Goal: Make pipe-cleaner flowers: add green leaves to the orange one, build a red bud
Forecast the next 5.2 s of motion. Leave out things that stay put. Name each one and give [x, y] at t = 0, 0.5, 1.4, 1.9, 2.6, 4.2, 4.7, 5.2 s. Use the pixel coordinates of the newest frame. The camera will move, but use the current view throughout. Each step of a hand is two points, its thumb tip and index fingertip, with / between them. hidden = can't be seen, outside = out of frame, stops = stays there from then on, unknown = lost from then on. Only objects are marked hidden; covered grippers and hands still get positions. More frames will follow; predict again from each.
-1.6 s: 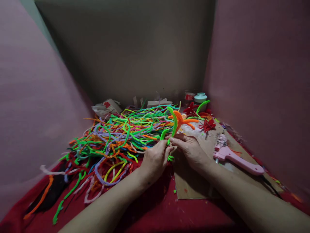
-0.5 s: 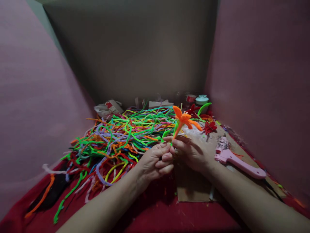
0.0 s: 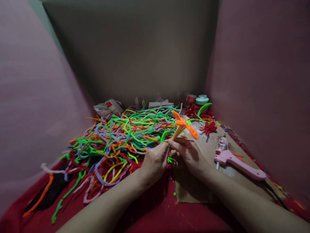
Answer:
left hand: [171, 149]/[173, 153] [172, 143]/[171, 151] [171, 149]/[171, 151] [172, 142]/[170, 153] [172, 147]/[173, 150] [173, 144]/[175, 151] [168, 147]/[173, 144] [171, 143]/[172, 149]

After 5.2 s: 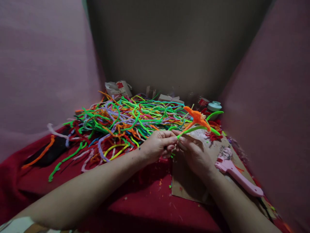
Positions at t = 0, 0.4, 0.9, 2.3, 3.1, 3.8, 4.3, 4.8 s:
right hand: [179, 138]/[172, 131] [179, 138]/[174, 133] [179, 138]/[173, 135] [178, 136]/[171, 140] [179, 137]/[172, 133] [178, 137]/[171, 140] [179, 138]/[172, 134] [179, 138]/[175, 137]

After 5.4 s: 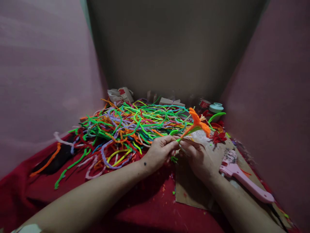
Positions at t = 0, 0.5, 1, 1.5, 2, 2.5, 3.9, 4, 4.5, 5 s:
left hand: [181, 142]/[181, 148] [180, 142]/[179, 148] [181, 143]/[180, 149] [176, 145]/[180, 144] [183, 142]/[179, 150] [180, 143]/[181, 148] [177, 148]/[182, 143] [177, 147]/[182, 144] [176, 143]/[179, 146] [178, 144]/[178, 149]
right hand: [180, 142]/[174, 143] [180, 142]/[175, 137] unknown

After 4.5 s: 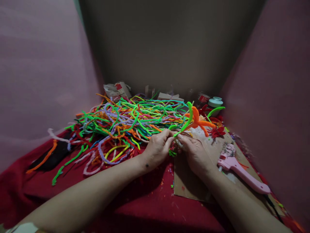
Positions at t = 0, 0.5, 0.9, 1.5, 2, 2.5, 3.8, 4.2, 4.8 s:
left hand: [174, 138]/[177, 141] [176, 139]/[176, 144] [179, 140]/[176, 143] [179, 139]/[181, 144] [177, 138]/[180, 144] [180, 139]/[177, 146] [181, 138]/[181, 148] [176, 144]/[176, 146] [180, 139]/[180, 146]
right hand: [178, 137]/[174, 141] [178, 139]/[174, 142] [177, 138]/[173, 135] [179, 138]/[176, 136] [178, 136]/[173, 131] [178, 136]/[172, 135] [180, 138]/[176, 132] [176, 138]/[174, 135] [179, 138]/[175, 140]

